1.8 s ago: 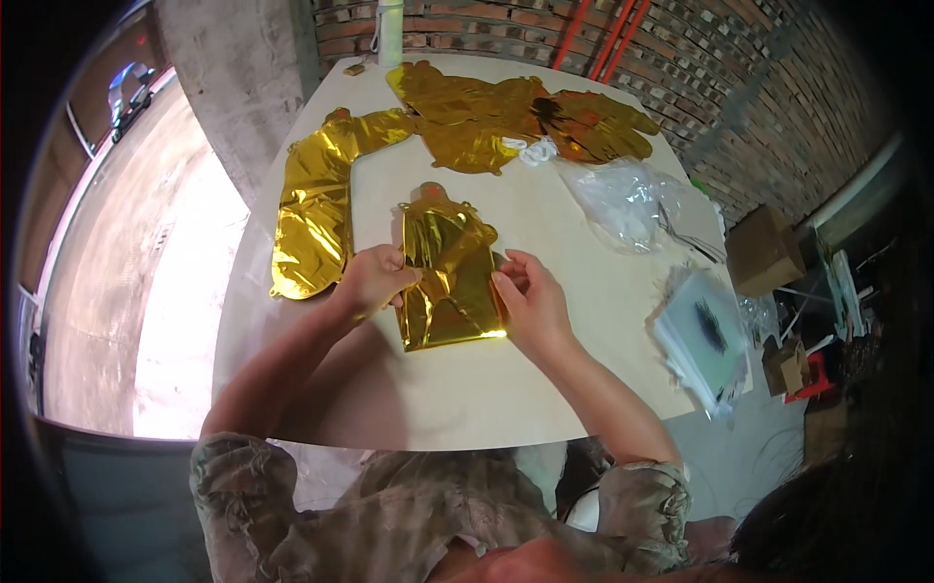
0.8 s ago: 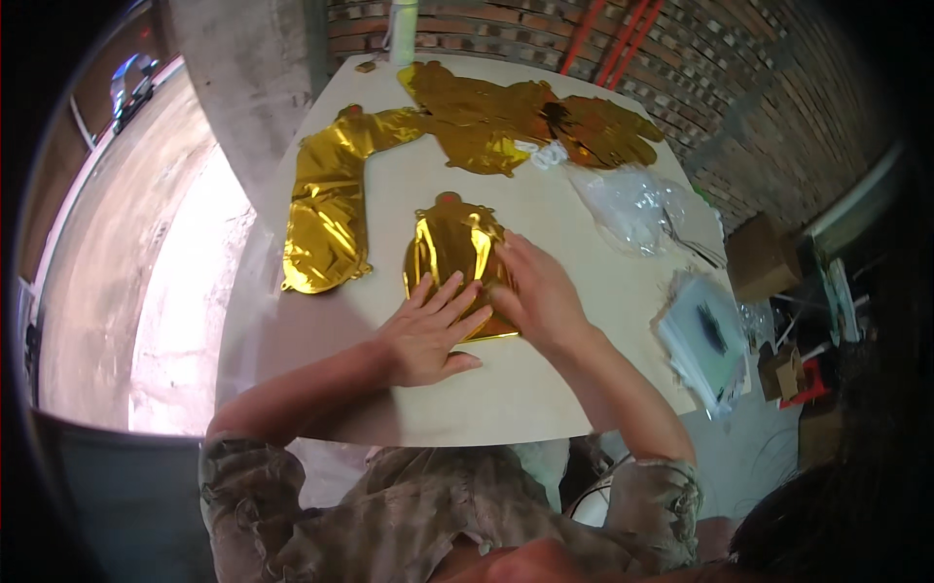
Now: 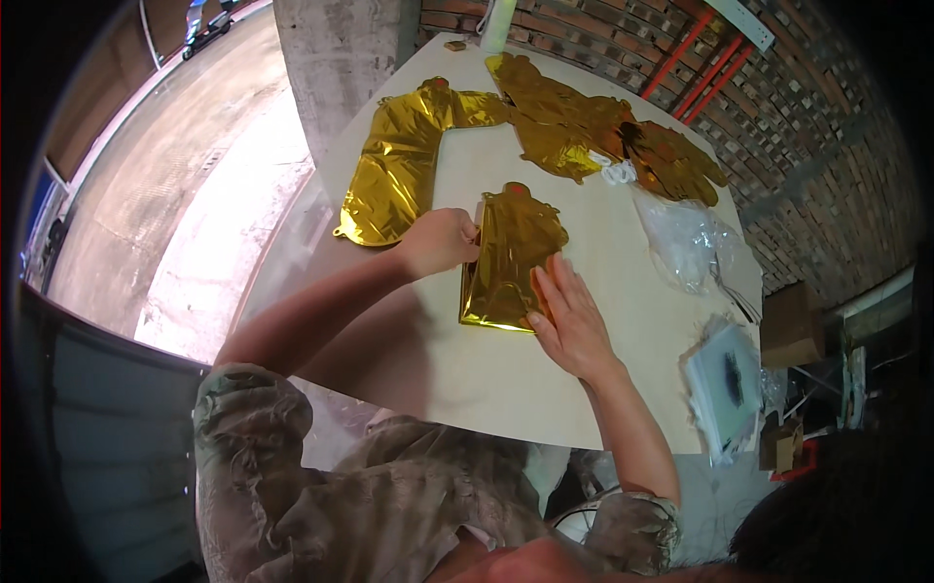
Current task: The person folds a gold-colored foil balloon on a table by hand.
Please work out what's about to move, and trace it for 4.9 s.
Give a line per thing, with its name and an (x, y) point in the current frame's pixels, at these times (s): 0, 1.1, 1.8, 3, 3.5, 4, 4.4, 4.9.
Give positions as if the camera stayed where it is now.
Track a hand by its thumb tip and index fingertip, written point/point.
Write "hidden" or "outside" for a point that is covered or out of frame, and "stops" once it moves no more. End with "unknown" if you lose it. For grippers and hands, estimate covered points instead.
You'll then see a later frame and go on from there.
left hand: (477, 254)/(465, 244) (457, 282)/(467, 274) (475, 295)/(467, 259) (490, 325)/(505, 269) (491, 326)/(509, 271) (485, 321)/(503, 274) (502, 316)/(521, 267) (511, 321)/(534, 271)
right hand: (535, 315)/(543, 267) (529, 316)/(532, 275) (525, 320)/(527, 280) (563, 325)/(559, 286) (560, 322)/(551, 297) (549, 318)/(541, 305) (548, 316)/(543, 302) (554, 276)/(549, 284)

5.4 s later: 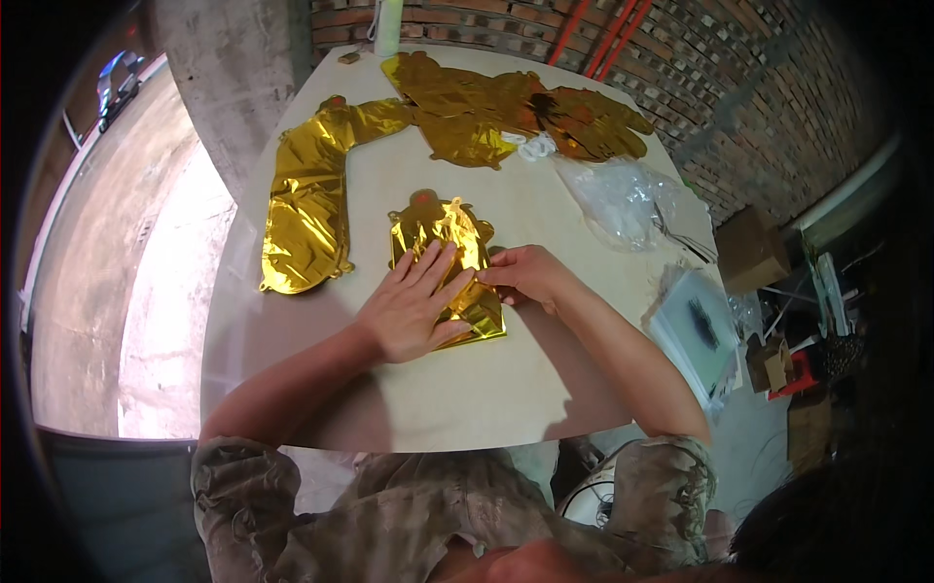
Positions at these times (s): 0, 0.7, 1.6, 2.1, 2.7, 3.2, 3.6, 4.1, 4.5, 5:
left hand: (464, 325)/(466, 267) (467, 328)/(468, 266) (457, 334)/(455, 252) (462, 336)/(463, 263) (460, 338)/(467, 275) stops
right hand: (476, 278)/(482, 275) (491, 279)/(505, 242) (501, 296)/(488, 265) (501, 326)/(478, 305) (514, 332)/(486, 307) (515, 330)/(496, 313) (516, 326)/(490, 309) (479, 270)/(496, 230) (482, 266)/(505, 229) (487, 304)/(488, 251)

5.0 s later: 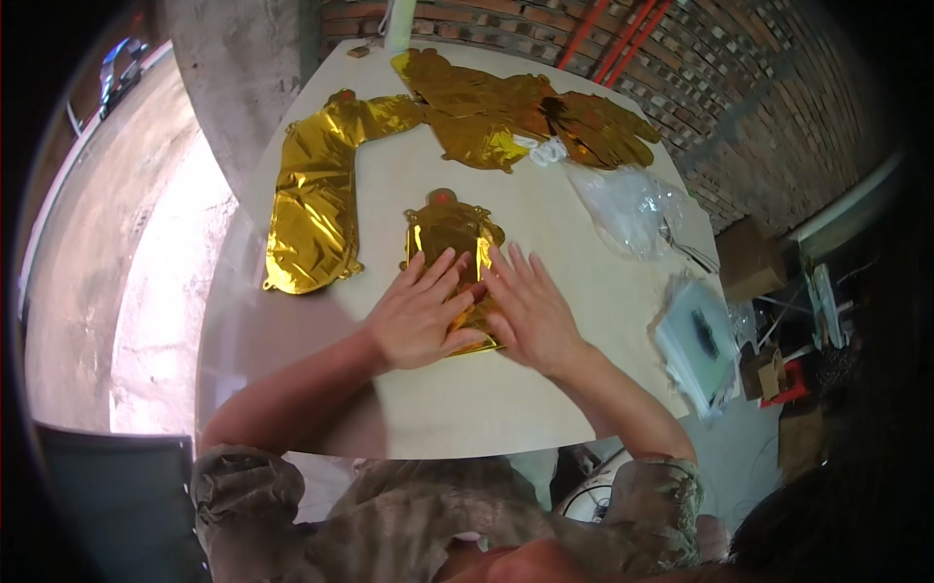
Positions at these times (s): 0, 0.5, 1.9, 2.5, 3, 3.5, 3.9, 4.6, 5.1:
left hand: (477, 337)/(476, 281) (479, 338)/(479, 280) (419, 234)/(400, 256) (429, 265)/(414, 275) (428, 266)/(409, 276) (431, 301)/(406, 312) (423, 327)/(406, 331) (416, 335)/(389, 339) (455, 388)/(455, 311)
right hand: (496, 309)/(500, 257) (513, 303)/(521, 290) (474, 332)/(476, 268) stops

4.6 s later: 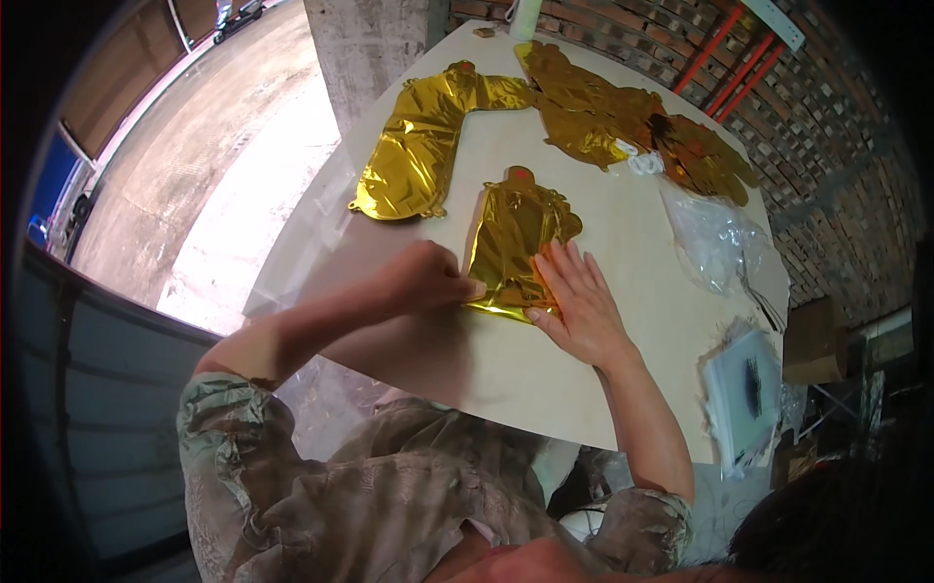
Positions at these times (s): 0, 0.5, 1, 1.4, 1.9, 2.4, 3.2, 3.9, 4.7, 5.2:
left hand: (476, 290)/(449, 288) (497, 353)/(520, 279) (507, 306)/(528, 243) (521, 273)/(539, 221) (500, 305)/(527, 254) (508, 307)/(539, 265) (512, 319)/(546, 271) (507, 320)/(547, 271) unknown
right hand: (532, 311)/(543, 255) (533, 314)/(545, 257) (531, 317)/(545, 260) (531, 313)/(545, 258) (550, 300)/(564, 250) (580, 286)/(581, 289) (571, 283)/(567, 275) (569, 331)/(567, 302) (556, 278)/(574, 220) (556, 258)/(575, 195)

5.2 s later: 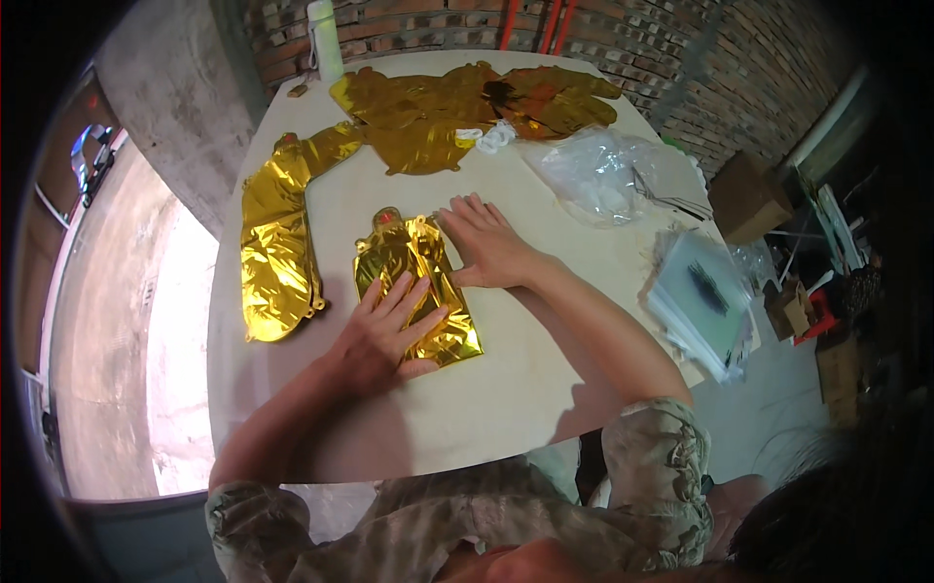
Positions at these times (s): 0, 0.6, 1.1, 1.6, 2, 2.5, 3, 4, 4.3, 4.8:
left hand: (432, 366)/(442, 309) (430, 368)/(438, 312) (427, 362)/(438, 301) (429, 366)/(432, 302) (426, 370)/(438, 312) (423, 349)/(427, 292) (424, 349)/(435, 293) (432, 359)/(440, 301) stops
right hand: (455, 278)/(442, 209) (470, 268)/(460, 246) (483, 342)/(457, 324) (449, 295)/(444, 271) (432, 246)/(428, 205) (481, 333)/(467, 301) (479, 361)/(453, 330) (456, 278)/(442, 221) (448, 234)/(445, 193) (454, 339)/(440, 280)

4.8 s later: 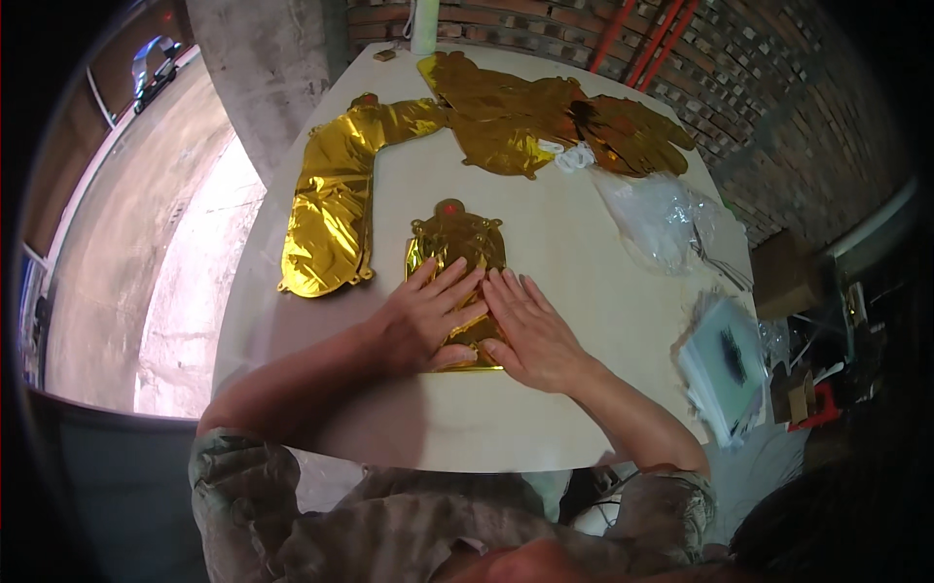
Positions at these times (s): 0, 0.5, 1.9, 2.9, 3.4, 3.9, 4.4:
folded gold foil balloon: (458, 289) (454, 290) (459, 286) (469, 280) (512, 303) (534, 401) (537, 403)
left hand: (465, 353)/(486, 299) (425, 408)/(438, 335) (447, 361)/(456, 302) (463, 358)/(475, 296) (462, 313)/(474, 289) (519, 359)/(550, 316) (521, 378)/(547, 335)
right hand: (489, 341)/(490, 280) (487, 340)/(489, 282) (488, 332)/(491, 278) (492, 282)/(495, 286) (557, 340)/(563, 326) (579, 389)/(572, 381) (584, 400)/(573, 386)

